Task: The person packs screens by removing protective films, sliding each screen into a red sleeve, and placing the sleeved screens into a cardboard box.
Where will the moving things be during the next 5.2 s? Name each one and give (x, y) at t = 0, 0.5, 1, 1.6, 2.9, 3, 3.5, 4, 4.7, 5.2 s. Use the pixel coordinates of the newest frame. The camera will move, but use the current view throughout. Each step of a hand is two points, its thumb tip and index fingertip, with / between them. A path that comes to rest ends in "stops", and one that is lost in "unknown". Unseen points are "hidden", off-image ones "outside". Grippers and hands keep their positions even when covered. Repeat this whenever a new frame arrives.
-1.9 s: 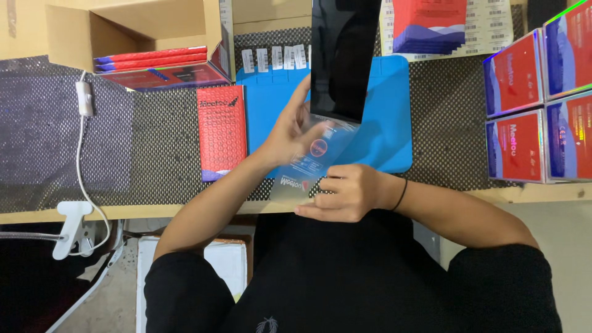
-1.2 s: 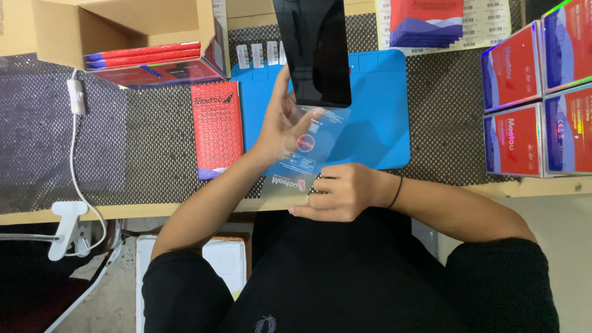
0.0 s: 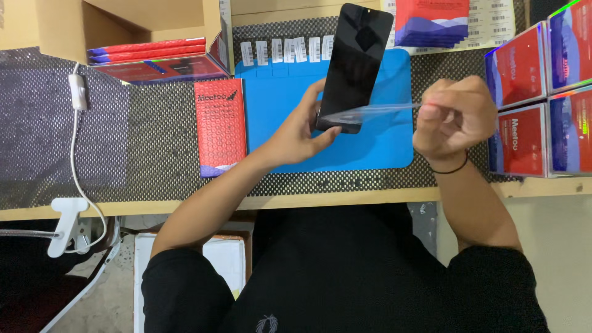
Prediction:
phone screen with orange flex cable: (355, 68) (360, 76) (362, 78) (321, 43) (353, 91) (351, 87) (347, 80) (353, 84) (333, 69) (347, 83)
clear printed protective film: (375, 112) (376, 99) (370, 93) (321, 45) (354, 90) (351, 88) (352, 97) (354, 91) (333, 69) (347, 83)
left hand: (340, 129)/(338, 80) (343, 135)/(344, 87) (342, 136)/(343, 87) (324, 106)/(312, 63) (343, 126)/(334, 106) (341, 122)/(331, 103) (339, 116)/(325, 98) (343, 122)/(335, 98) (331, 106)/(320, 87) (342, 123)/(334, 100)
right hand: (428, 104)/(433, 95) (444, 70)/(438, 68) (444, 55)/(436, 52) (366, 85)/(358, 77) (399, 46)/(398, 48) (394, 53)/(393, 57) (400, 71)/(403, 74) (410, 54)/(410, 60) (364, 84)/(354, 77) (357, 90)/(347, 83)

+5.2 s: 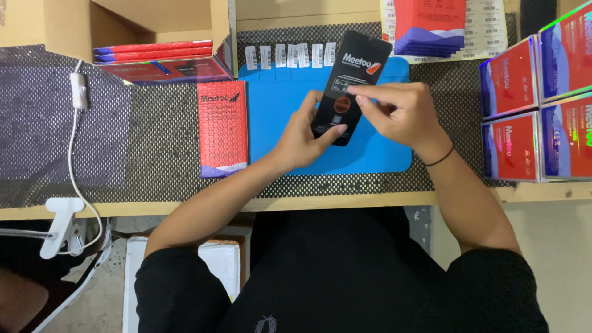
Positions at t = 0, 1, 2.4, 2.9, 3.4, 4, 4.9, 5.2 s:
phone screen with orange flex cable: (351, 88) (362, 108) (302, 59) (307, 60) (307, 62) (331, 75) (351, 85) (344, 84)
clear printed protective film: (351, 88) (362, 108) hidden hidden hidden hidden hidden hidden
white barcode sticker: (330, 54) (330, 54) (330, 54) (335, 52) (341, 75) (354, 89) (343, 93) (341, 85)
left hand: (345, 126)/(338, 104) (350, 150)/(350, 118) (300, 86)/(302, 69) (304, 87)/(301, 67) (305, 88)/(301, 68) (318, 102)/(323, 90) (334, 117)/(341, 105) (329, 111)/(335, 100)
right hand: (360, 95)/(350, 88) (395, 70)/(382, 61) (347, 80)/(345, 60) (349, 86)/(329, 67) (341, 75)/(342, 58) (353, 84)/(365, 82) (342, 86)/(357, 88) (348, 80)/(378, 71)

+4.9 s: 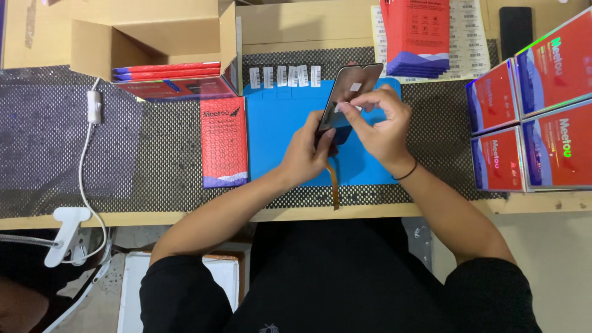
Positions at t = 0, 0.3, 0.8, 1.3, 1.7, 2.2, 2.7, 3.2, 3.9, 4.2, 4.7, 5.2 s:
phone screen with orange flex cable: (348, 102) (341, 100) (353, 111) (347, 104) (360, 95) (361, 97) (392, 67) (387, 70) (357, 83) (364, 78) (341, 92) (354, 85)
white barcode sticker: (340, 107) (338, 101) (353, 109) (345, 102) (363, 90) (364, 91) (399, 64) (394, 66) (364, 85) (370, 80) (346, 93) (356, 86)
red Meetoo sleeve: (224, 142) (224, 142) (224, 142) (224, 142) (224, 142) (231, 142) (303, 130) (301, 118) (295, 121) (296, 120) (293, 117) (300, 119)
left hand: (332, 131)/(339, 120) (328, 125)/(333, 115) (342, 138)/(345, 123) (333, 130)/(336, 119) (308, 105)/(279, 111) (266, 123)/(220, 108) (335, 141)/(307, 110) (337, 137)/(311, 100) (335, 135)/(310, 99) (340, 139)/(310, 99) (333, 132)/(310, 99) (341, 141)/(314, 100)
right hand: (340, 103)/(353, 104) (345, 97)/(373, 89) (332, 111)/(361, 82) (355, 95)/(353, 73) (376, 88)/(380, 61) (377, 90)/(396, 52) (413, 71)/(451, 43) (408, 74)/(446, 48) (372, 92)/(408, 58) (377, 88)/(416, 55) (358, 102)/(386, 68) (383, 85)/(399, 63)

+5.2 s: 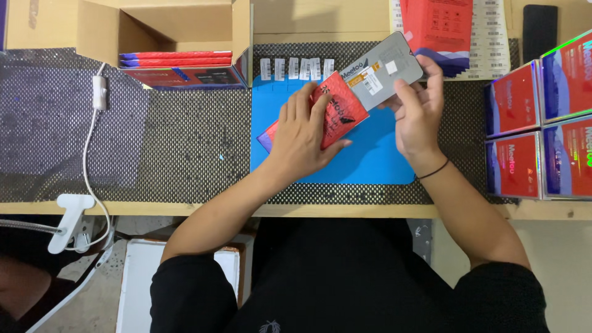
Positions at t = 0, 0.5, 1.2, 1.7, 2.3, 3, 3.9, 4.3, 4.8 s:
phone screen with orange flex cable: (369, 81) (353, 91) (432, 55) (427, 60) (413, 63) (353, 73) hidden hidden hidden
white barcode sticker: (372, 82) (400, 73) (445, 59) (443, 59) (424, 65) hidden hidden hidden hidden
red Meetoo sleeve: (314, 116) (309, 114) (322, 105) (331, 113) (324, 107) (320, 104) (305, 95) (166, 42) (173, 49)
left hand: (354, 140)/(328, 96) (345, 133)/(326, 94) (345, 130)/(324, 91) (352, 135)/(333, 98) (353, 134)/(328, 94) (345, 127)/(325, 90) (275, 80)/(291, 71) (121, 58)/(132, 40) (167, 58)/(177, 49)
right hand: (400, 83)/(418, 60) (379, 96)/(398, 74) (478, 64)/(513, 44) (471, 62)/(492, 44) (455, 66)/(485, 46) (369, 105)/(376, 90) (393, 101)/(386, 89) (407, 94)/(400, 92) (399, 98)/(393, 95)

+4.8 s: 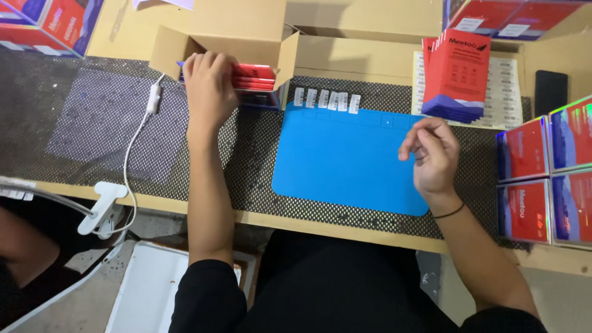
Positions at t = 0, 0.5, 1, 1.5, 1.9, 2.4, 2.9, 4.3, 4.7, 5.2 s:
red Meetoo sleeve: (463, 69) (463, 69) (463, 69) (463, 69) (463, 69) (473, 87) (376, 118) (347, 133) (344, 145) (321, 137)
left hand: (224, 76)/(234, 71) (260, 66)/(258, 57) (371, 161)/(370, 158) (371, 158)/(365, 158) (372, 159)/(368, 157) (371, 160)/(369, 159) (341, 117)/(348, 113) (359, 162)/(361, 106) (349, 169)/(371, 123) (341, 168)/(337, 111)
right hand: (420, 133)/(415, 130) (416, 127)/(412, 126) (378, 144)/(371, 142) (383, 138)/(380, 134) (427, 115)/(449, 85) (439, 117)/(439, 95) (382, 143)/(360, 141) (396, 131)/(386, 130) (374, 149)/(366, 145) (451, 100)/(434, 111)

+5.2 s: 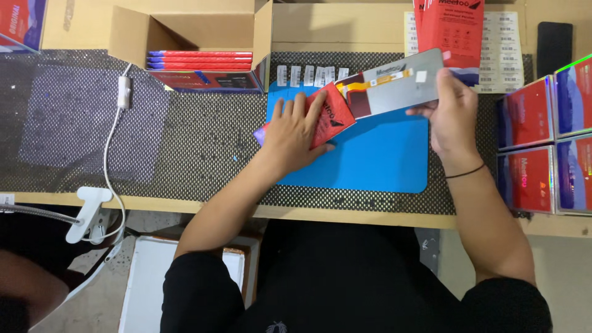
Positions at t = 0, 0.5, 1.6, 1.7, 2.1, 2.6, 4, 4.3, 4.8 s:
red Meetoo sleeve: (307, 120) (263, 139) (250, 138) stops
phone screen with orange flex cable: (388, 86) (390, 89) (378, 134) (375, 130) (345, 85) (368, 79) (370, 78) (371, 82) (365, 83)
left hand: (332, 150)/(323, 90) (305, 151)/(260, 122) (353, 143)/(367, 131) (358, 139)/(370, 127) (329, 109)/(336, 94) (354, 138)/(357, 123) (352, 134)/(363, 145) (348, 138)/(363, 145) (356, 140)/(356, 135)
right hand: (444, 67)/(427, 80) (450, 72)/(425, 69) (405, 85)/(413, 121) (416, 84)/(406, 110) (366, 127)/(358, 118) (379, 116)/(370, 111) (379, 120)/(377, 100) (379, 122)/(378, 100) (370, 126)/(372, 106)

